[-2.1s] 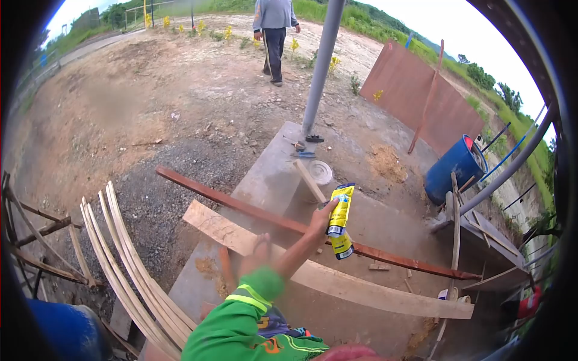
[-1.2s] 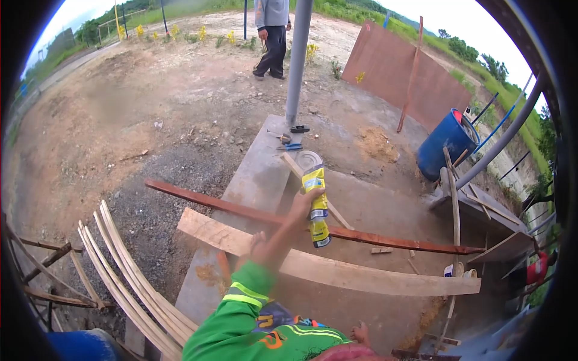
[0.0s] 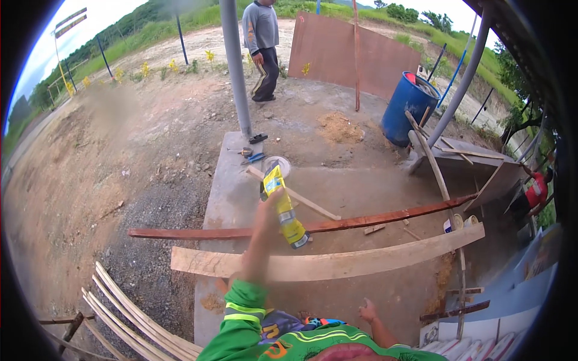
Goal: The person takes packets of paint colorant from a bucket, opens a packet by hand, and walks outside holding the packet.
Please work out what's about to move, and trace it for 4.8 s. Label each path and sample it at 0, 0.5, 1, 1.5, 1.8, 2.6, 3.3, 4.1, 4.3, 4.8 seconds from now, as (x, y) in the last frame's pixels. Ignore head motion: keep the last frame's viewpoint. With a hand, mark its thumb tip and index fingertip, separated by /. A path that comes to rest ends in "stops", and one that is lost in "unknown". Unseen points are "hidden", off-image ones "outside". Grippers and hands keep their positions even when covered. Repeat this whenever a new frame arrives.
yellow paint colorant packet: (284, 207) (286, 207) (295, 209) (295, 215) (296, 214) (301, 210) (303, 208) (325, 211) (324, 207) (314, 210)
left hand: (282, 189)/(283, 192) (284, 190)/(285, 191) (293, 194)/(298, 190) (292, 192)/(297, 191) (293, 192)/(299, 191) (303, 198)/(306, 195) (307, 195)/(307, 195) (332, 200)/(330, 199) (333, 203)/(331, 200) (325, 205)/(322, 204)
right hand: (361, 307)/(365, 296) (362, 313)/(369, 303) (368, 314)/(378, 301) (368, 318)/(379, 305) (366, 319)/(378, 307) (361, 314)/(370, 300) (359, 318)/(365, 307) (363, 324)/(369, 314) (362, 323)/(368, 313) (361, 319)/(365, 310)

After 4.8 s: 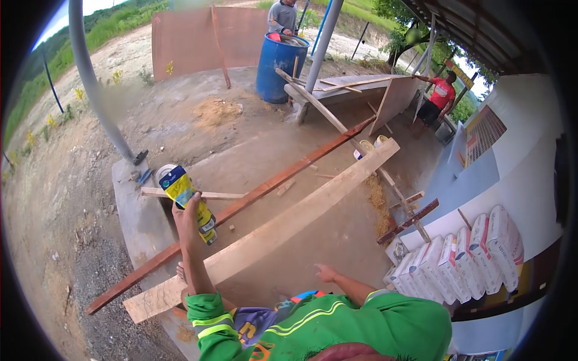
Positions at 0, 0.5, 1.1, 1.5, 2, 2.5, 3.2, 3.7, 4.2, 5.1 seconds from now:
left hand: (197, 194)/(196, 193) (197, 191)/(194, 186) (191, 189)/(188, 184) (191, 187)/(191, 186) (191, 188)/(188, 183) (189, 187)/(188, 185) (184, 187)/(183, 182) (187, 184)/(188, 183) (181, 182)/(182, 185) (183, 187)/(182, 188)

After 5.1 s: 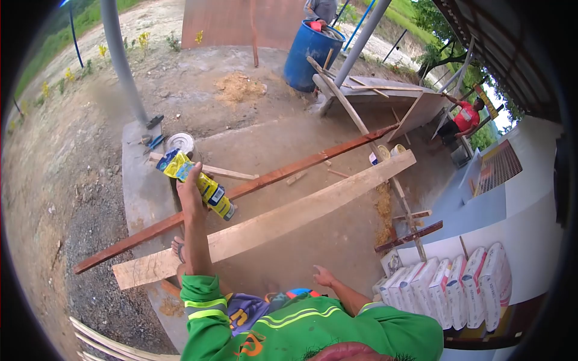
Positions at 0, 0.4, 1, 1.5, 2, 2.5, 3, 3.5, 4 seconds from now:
yellow paint colorant packet: (198, 183) (196, 186) (196, 184) (194, 180) (210, 169) (223, 178) (233, 174) (235, 168) (233, 179)
left hand: (199, 164)/(197, 164) (206, 170)/(197, 160) (202, 167)/(194, 157) (204, 165)/(198, 156) (226, 175)/(226, 164) (235, 183)/(235, 145) (241, 181)/(246, 143) (243, 177)/(237, 149) (243, 184)/(240, 165)
right hand: (314, 276)/(314, 266) (315, 275)/(315, 264) (315, 273)/(314, 262) (313, 274)/(312, 262) (310, 234)/(308, 232) (310, 170)/(283, 167) (307, 170)/(278, 169) (301, 184)/(281, 186) (299, 261)/(300, 255)

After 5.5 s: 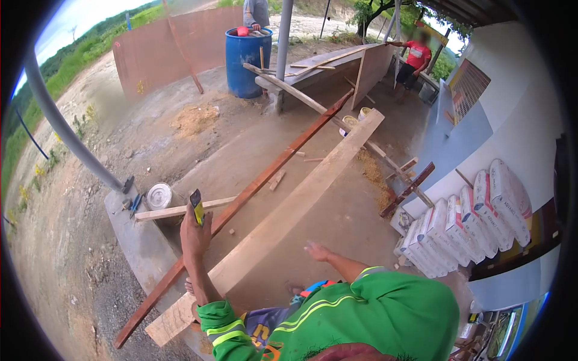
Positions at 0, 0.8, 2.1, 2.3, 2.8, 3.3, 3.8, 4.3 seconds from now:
yellow paint colorant packet: (197, 211) (196, 212) (185, 214) (182, 214) (178, 212) stops
left hand: (209, 214)/(196, 202) (207, 216)/(192, 199) (193, 210)/(193, 208) (189, 208)/(187, 202) (187, 207)/(179, 196) (179, 209)/(176, 202) (182, 210)/(171, 199) (184, 208)/(174, 200)

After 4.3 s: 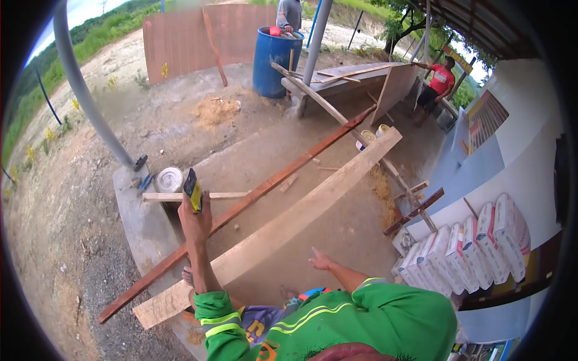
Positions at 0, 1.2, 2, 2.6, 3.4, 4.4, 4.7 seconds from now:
yellow paint colorant packet: (194, 196) (175, 199) (180, 200) (195, 202) (178, 211) (233, 250) (225, 261)
left hand: (205, 194)/(196, 185) (191, 192)/(182, 189) (195, 196)/(183, 190) (206, 201)/(191, 186) (191, 208)/(177, 197) (229, 233)/(232, 233) (215, 245)/(221, 246)
right hand: (309, 260)/(313, 246) (309, 261)/(313, 249) (310, 262)/(314, 249) (313, 264)/(317, 251) (309, 261)/(314, 247) (346, 271)/(353, 258) (342, 268)/(350, 257)

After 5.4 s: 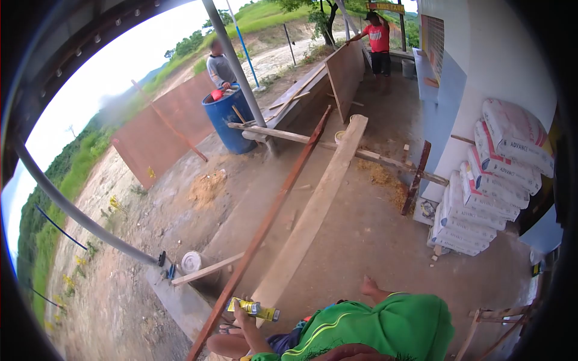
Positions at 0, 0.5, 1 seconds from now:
yellow paint colorant packet: (252, 310) (282, 296) (284, 288)
left hand: (233, 300)/(239, 296) (270, 290)/(269, 288) (285, 282)/(280, 278)
right hand: (358, 286)/(366, 275) (298, 278)/(296, 274) (302, 272)/(293, 277)

